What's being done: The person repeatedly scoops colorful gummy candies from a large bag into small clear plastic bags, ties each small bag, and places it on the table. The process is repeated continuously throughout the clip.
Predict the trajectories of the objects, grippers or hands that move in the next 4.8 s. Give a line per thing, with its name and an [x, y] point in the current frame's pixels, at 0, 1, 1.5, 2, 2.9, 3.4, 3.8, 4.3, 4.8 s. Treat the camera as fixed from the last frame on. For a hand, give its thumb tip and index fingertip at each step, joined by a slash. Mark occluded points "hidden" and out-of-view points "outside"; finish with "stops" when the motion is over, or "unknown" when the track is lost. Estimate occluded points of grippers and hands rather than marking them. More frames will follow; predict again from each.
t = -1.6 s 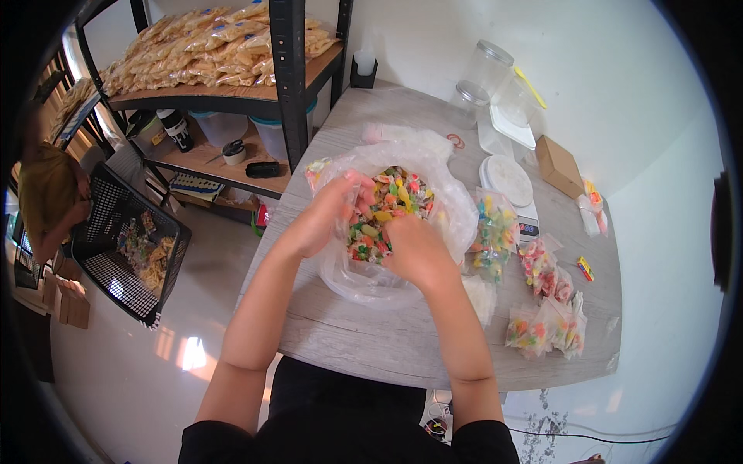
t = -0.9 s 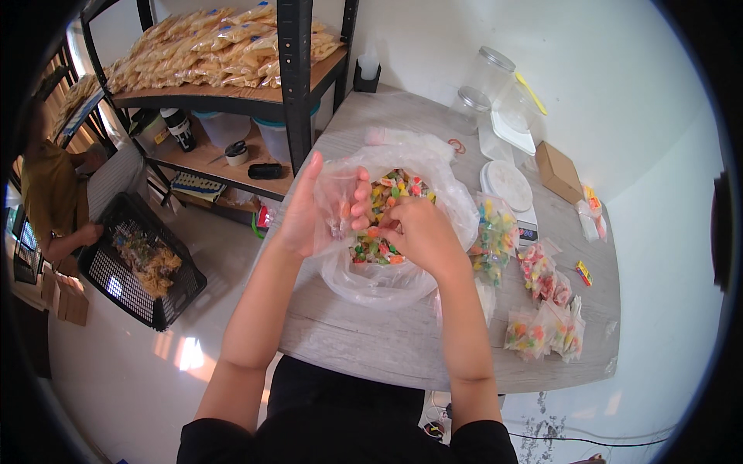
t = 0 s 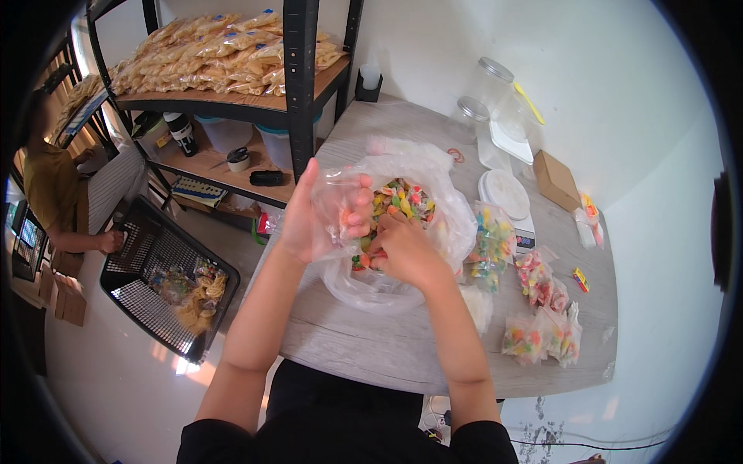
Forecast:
small clear plastic bag: [334, 206] [398, 237] [386, 252] [383, 256] [400, 227] [400, 225] [402, 221] [399, 223] [394, 231]
left hand: [306, 156]/[367, 182] [406, 253]/[412, 225] [368, 215]/[407, 258] [365, 212]/[417, 245] [402, 245]/[411, 230] [405, 233]/[411, 205] [392, 214]/[396, 198] [381, 209]/[381, 202] [382, 215]/[381, 208]
right hand: [376, 261]/[373, 250] [411, 229]/[401, 203] [392, 243]/[390, 232] [397, 263]/[389, 250] [416, 223]/[418, 218] [412, 219]/[410, 207] [414, 218]/[410, 194] [415, 217]/[418, 175] [410, 220]/[411, 183]

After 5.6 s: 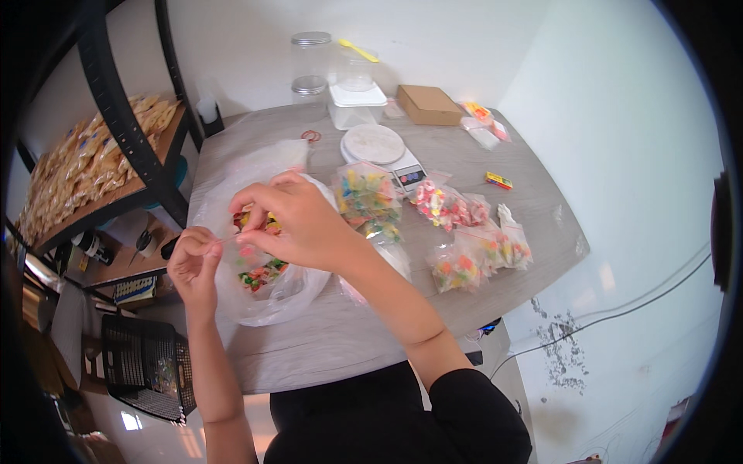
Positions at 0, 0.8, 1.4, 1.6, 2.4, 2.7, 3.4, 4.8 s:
small clear plastic bag: [240, 253] [559, 233] [578, 249] stops
small clear plastic bag: hidden hidden hidden hidden [366, 272] [368, 269] [233, 233] [232, 243]
left hand: [219, 246]/[210, 255] [153, 229]/[127, 214] [167, 228]/[152, 211] [173, 231]/[153, 214] [370, 335]/[365, 312] [370, 334]/[364, 306] [269, 259]/[199, 246] [264, 257]/[220, 217]
right hand: [244, 240]/[234, 211] [570, 219]/[580, 210] [554, 218]/[559, 212] [564, 182]/[567, 171] [376, 294]/[374, 279] [388, 278]/[384, 275] [270, 242]/[266, 231] [249, 235]/[239, 227]

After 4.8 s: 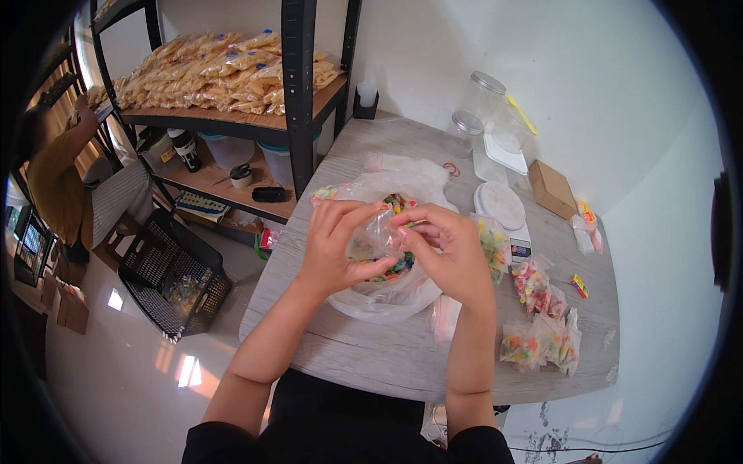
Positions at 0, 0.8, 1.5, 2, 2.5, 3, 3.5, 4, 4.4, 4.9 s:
small clear plastic bag: [375, 233] [374, 216] [381, 207] [373, 237] [344, 215] [364, 224] [345, 213] [360, 220] [357, 229] [311, 201]
orange gummy candy: hidden hidden hidden hidden hidden hidden hidden [402, 207] [367, 225] [316, 221]
left hand: [392, 259]/[378, 205] [329, 197]/[338, 206] [366, 235]/[345, 204] [382, 255]/[376, 217] [364, 230]/[348, 197] [379, 245]/[365, 206] [366, 229]/[349, 192] [378, 242]/[360, 201] [381, 248]/[364, 205] [292, 189]/[327, 171]
right hand: [400, 236]/[393, 224] [404, 232]/[402, 214] [400, 232]/[404, 211] [386, 240]/[388, 229] [407, 238]/[401, 227] [426, 213]/[418, 203] [405, 211]/[403, 200] [411, 213]/[408, 204] [383, 230]/[377, 215] [395, 214]/[396, 206]

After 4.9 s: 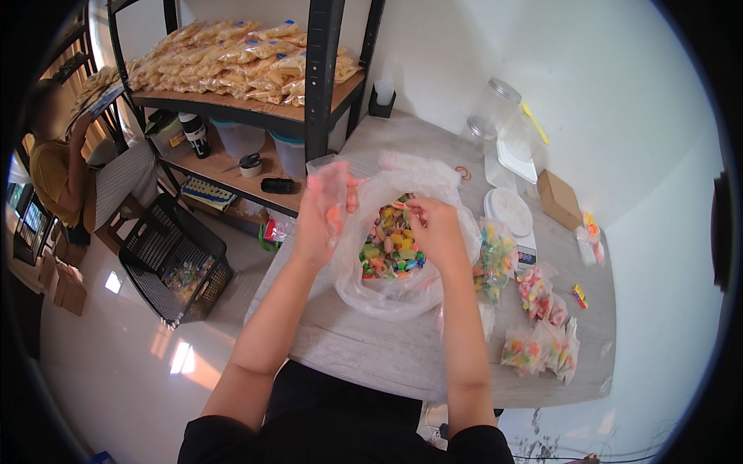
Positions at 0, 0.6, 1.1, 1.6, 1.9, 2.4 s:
small clear plastic bag: [330, 195] [367, 215] [375, 222] [355, 219] [351, 215] [340, 206]
orange gummy candy: [333, 215] [356, 240] [362, 247] [348, 238] [347, 235] [339, 227]
green gummy candy: hidden [412, 209] [379, 231] [358, 218] [354, 214] [342, 205]
left hand: [312, 180]/[347, 166] [348, 183]/[396, 200] [361, 196]/[402, 218] [336, 180]/[389, 198] [326, 173]/[384, 189] [310, 169]/[366, 175]
right hand: [409, 214]/[410, 205] [418, 215]/[419, 212] [420, 203]/[412, 191] [395, 263]/[396, 259] [387, 262]/[392, 256] [418, 241]/[420, 238]

